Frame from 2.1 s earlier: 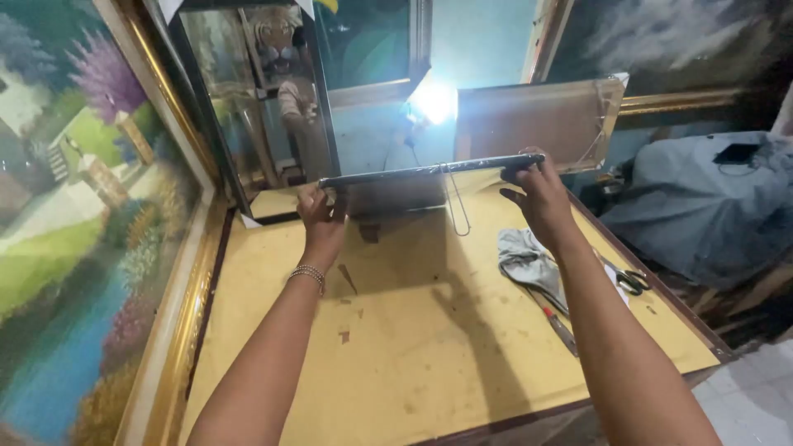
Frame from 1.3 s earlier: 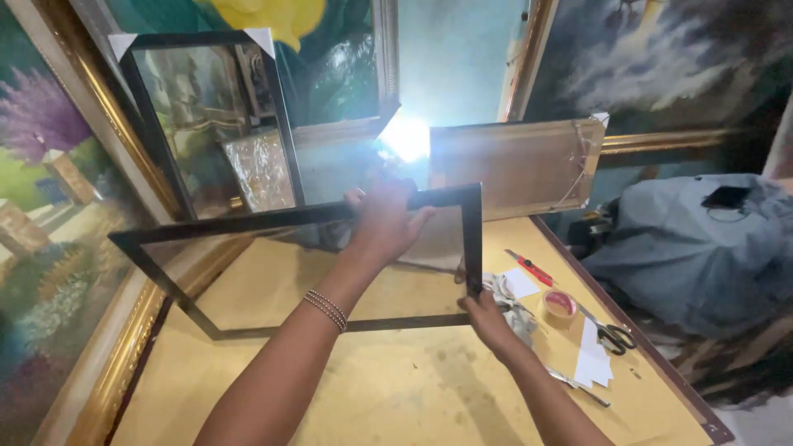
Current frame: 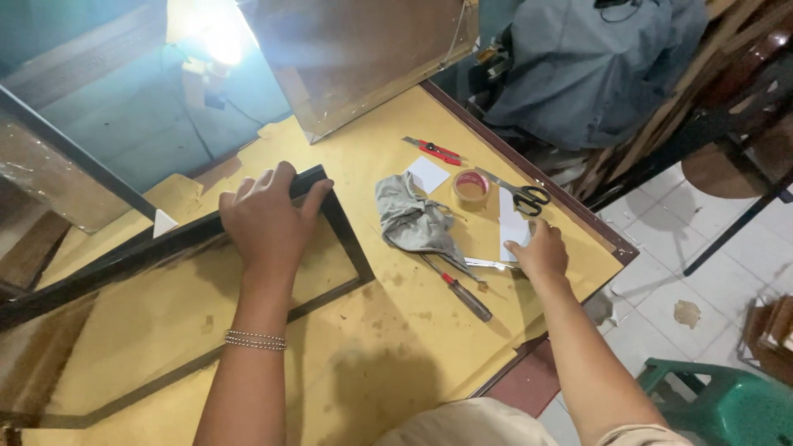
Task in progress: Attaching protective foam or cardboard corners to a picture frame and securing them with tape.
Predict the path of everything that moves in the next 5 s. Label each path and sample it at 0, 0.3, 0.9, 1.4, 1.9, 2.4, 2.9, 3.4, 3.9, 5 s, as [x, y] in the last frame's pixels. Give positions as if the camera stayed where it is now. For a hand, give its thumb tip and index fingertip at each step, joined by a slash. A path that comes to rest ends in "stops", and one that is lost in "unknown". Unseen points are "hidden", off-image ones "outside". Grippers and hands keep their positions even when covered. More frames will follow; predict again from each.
black picture frame wrapped in plastic: [174, 304] [175, 309] [166, 327] [165, 323] [121, 339] [125, 336] [132, 328] [151, 328] [166, 335] outside
metal stapler with blue tips: [488, 264] [488, 264] [488, 264] [488, 264] [488, 264] [488, 264] [488, 264] [488, 264] [492, 233] [364, 361]
small white cardboard piece: [514, 228] [513, 229] [504, 230] [510, 220] [356, 199] [321, 193] [318, 193] [324, 202] [326, 209] [381, 373]
left hand: [327, 185]/[294, 186] [326, 189]/[295, 192] [322, 196]/[295, 192] [314, 191]/[298, 195] [278, 179]/[312, 176] [319, 207]/[308, 191] [320, 204]/[310, 191] [318, 211]/[327, 196] [314, 219]/[317, 209] [363, 366]/[367, 347]
right hand: [507, 244]/[532, 223] [511, 244]/[532, 222] [501, 247]/[520, 221] [516, 214]/[522, 209] [370, 207]/[368, 174] [340, 195]/[352, 156] [329, 238]/[340, 187] [353, 235]/[358, 207] [493, 238]/[505, 232] [386, 360]/[374, 320]

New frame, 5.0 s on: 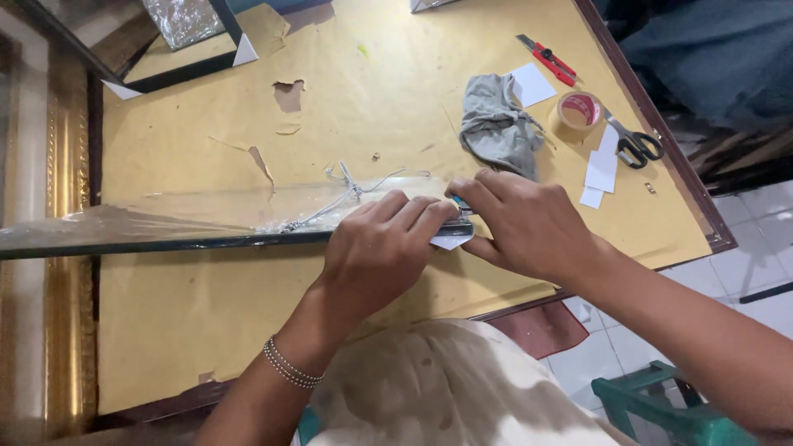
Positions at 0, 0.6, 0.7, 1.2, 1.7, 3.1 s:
black picture frame wrapped in plastic: [242, 225] [231, 226] [222, 208] [219, 157] [216, 146] [203, 221]
metal stapler with blue tips: [460, 204] [474, 198] [497, 184] [518, 126] [494, 78] [430, 222]
small white cardboard piece: [450, 239] [448, 241] [454, 212] [454, 108] [445, 93] [441, 227]
left hand: [436, 225]/[445, 208] [436, 231]/[439, 222] [436, 212]/[436, 205] [439, 110]/[431, 101] [442, 98]/[434, 82] [434, 238]/[421, 212]
right hand: [454, 233]/[456, 189] [460, 240]/[452, 183] [475, 212]/[462, 156] [475, 135]/[470, 89] [448, 108]/[445, 83] [434, 236]/[425, 205]

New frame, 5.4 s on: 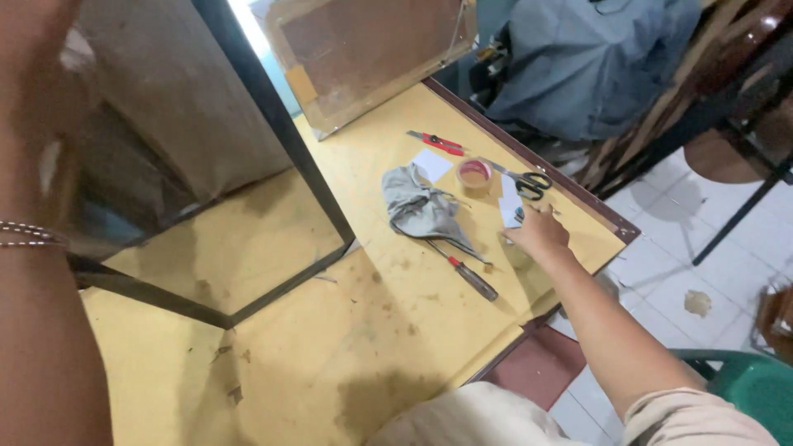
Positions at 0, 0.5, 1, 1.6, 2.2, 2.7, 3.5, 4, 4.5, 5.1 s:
black picture frame wrapped in plastic: hidden hidden [134, 159] [65, 264] [66, 339] outside outside outside outside outside
metal stapler with blue tips: [520, 217] [523, 210] [510, 185] outside [323, 171] [343, 276] [560, 438] outside outside hidden
small white cardboard piece: [511, 212] [502, 210] [495, 159] outside [207, 32] [277, 137] outside outside outside hidden
right hand: [500, 231]/[520, 212] [502, 217]/[525, 216] [490, 168]/[515, 156] outside [248, 120]/[263, 46] [290, 238]/[322, 130] [517, 429]/outside outside outside unknown

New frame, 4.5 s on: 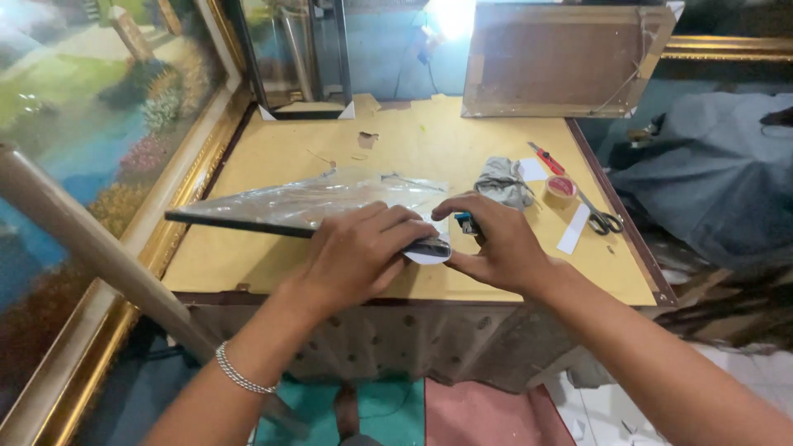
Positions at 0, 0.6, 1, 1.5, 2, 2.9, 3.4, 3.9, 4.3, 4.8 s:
black picture frame wrapped in plastic: [316, 208] [385, 133] [385, 129] [324, 160] [324, 213] [331, 145] [396, 86] [364, 114] [339, 172] [338, 172]
metal stapler with blue tips: [468, 225] outside outside [564, 140] [430, 251] [423, 97] outside [502, 144] [482, 212] [552, 170]
small white cardboard piece: hidden hidden hidden hidden hidden hidden [419, 188] [328, 187] [267, 187] [273, 180]
small white cardboard piece: [428, 251] [475, 1] [500, 22] [461, 157] [426, 259] [405, 115] outside [477, 158] [469, 233] [468, 225]
left hand: [405, 249]/[424, 232] outside outside [446, 161]/[458, 141] [406, 273]/[410, 257] [322, 108]/[263, 82] outside/[287, 3] [418, 25]/[390, 21] [430, 126]/[413, 108] [471, 116]/[453, 108]
right hand: [435, 249]/[435, 210] outside outside [544, 96]/[515, 93] [424, 281]/[412, 239] [393, 110]/[395, 87] outside [493, 151]/[513, 129] [474, 217]/[480, 198] [545, 172]/[550, 175]

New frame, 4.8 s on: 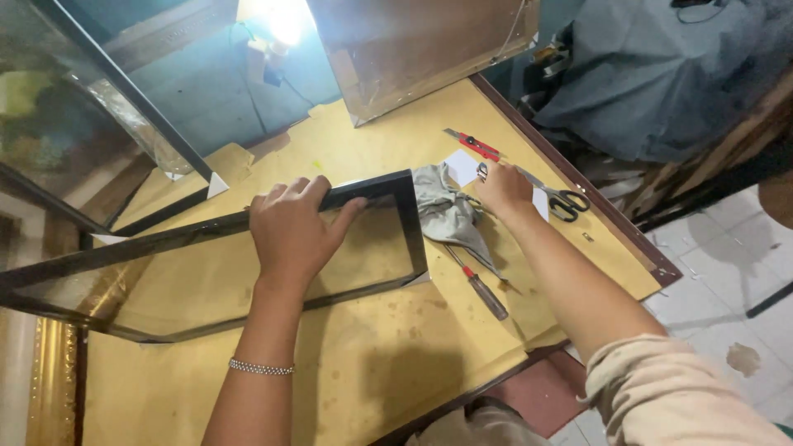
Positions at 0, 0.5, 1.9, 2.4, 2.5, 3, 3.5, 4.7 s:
black picture frame wrapped in plastic: [235, 266] [219, 291] [246, 271] [246, 271] [246, 271] [246, 271] [246, 271] [242, 256]
metal stapler with blue tips: [483, 172] [469, 145] [443, 235] stops
black-handled scissors: [558, 199] [558, 199] [561, 196] [431, 185] [372, 203] [280, 263] [203, 283] [513, 271]
white cardboard card: [462, 166] [453, 163] [338, 118] [328, 100] [329, 101] [351, 120] [361, 130] [496, 245]
left hand: [359, 204]/[328, 199] [357, 171]/[346, 209] [332, 135]/[327, 136] [302, 122]/[299, 114] [296, 122]/[296, 113] [288, 142]/[293, 127] [296, 159]/[305, 136] [371, 214]/[371, 182]
right hand: [478, 180]/[483, 176] [471, 165]/[478, 156] [573, 214]/[582, 214] [437, 186]/[443, 213] [389, 225]/[413, 240] [349, 265]/[374, 271] [335, 254]/[358, 270] [525, 265]/[545, 269]

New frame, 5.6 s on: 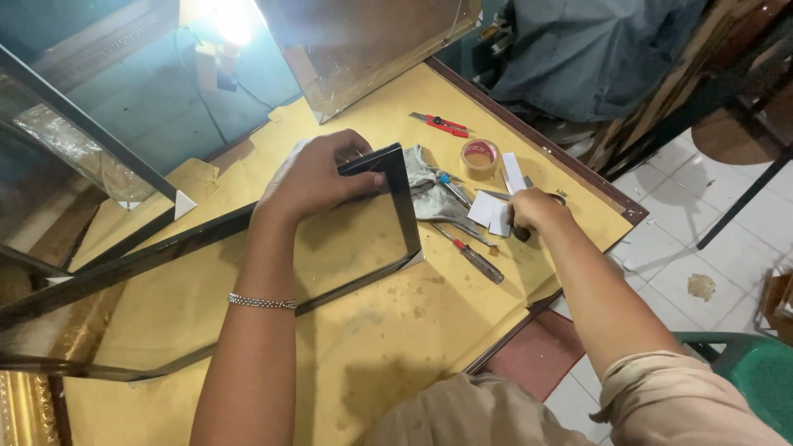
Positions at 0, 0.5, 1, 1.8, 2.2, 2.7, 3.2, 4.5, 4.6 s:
black picture frame wrapped in plastic: [217, 273] [215, 273] [209, 277] [208, 276] [213, 276] [215, 293] [211, 319] [245, 371] [244, 369]
metal stapler with blue tips: [456, 191] [456, 191] [456, 191] [456, 191] [456, 191] [448, 187] [487, 212] [517, 358] [521, 362]
white cardboard card: [483, 208] [482, 180] [414, 146] [393, 152] [391, 152] [391, 169] [415, 230] [490, 397] [487, 395]
left hand: [382, 185]/[372, 156] [383, 190]/[374, 160] [401, 197]/[391, 167] [388, 167]/[379, 157] [394, 165]/[386, 152] [389, 178]/[381, 174] [417, 234]/[410, 215] [467, 390]/[474, 372] [465, 391]/[471, 371]
right hand: [523, 240]/[509, 227] [489, 181]/[486, 180] [430, 174]/[434, 158] [398, 196]/[411, 150] [400, 169]/[407, 148] [452, 197]/[455, 187] [465, 169]/[468, 189] [488, 368]/[471, 349] [486, 369]/[468, 350]

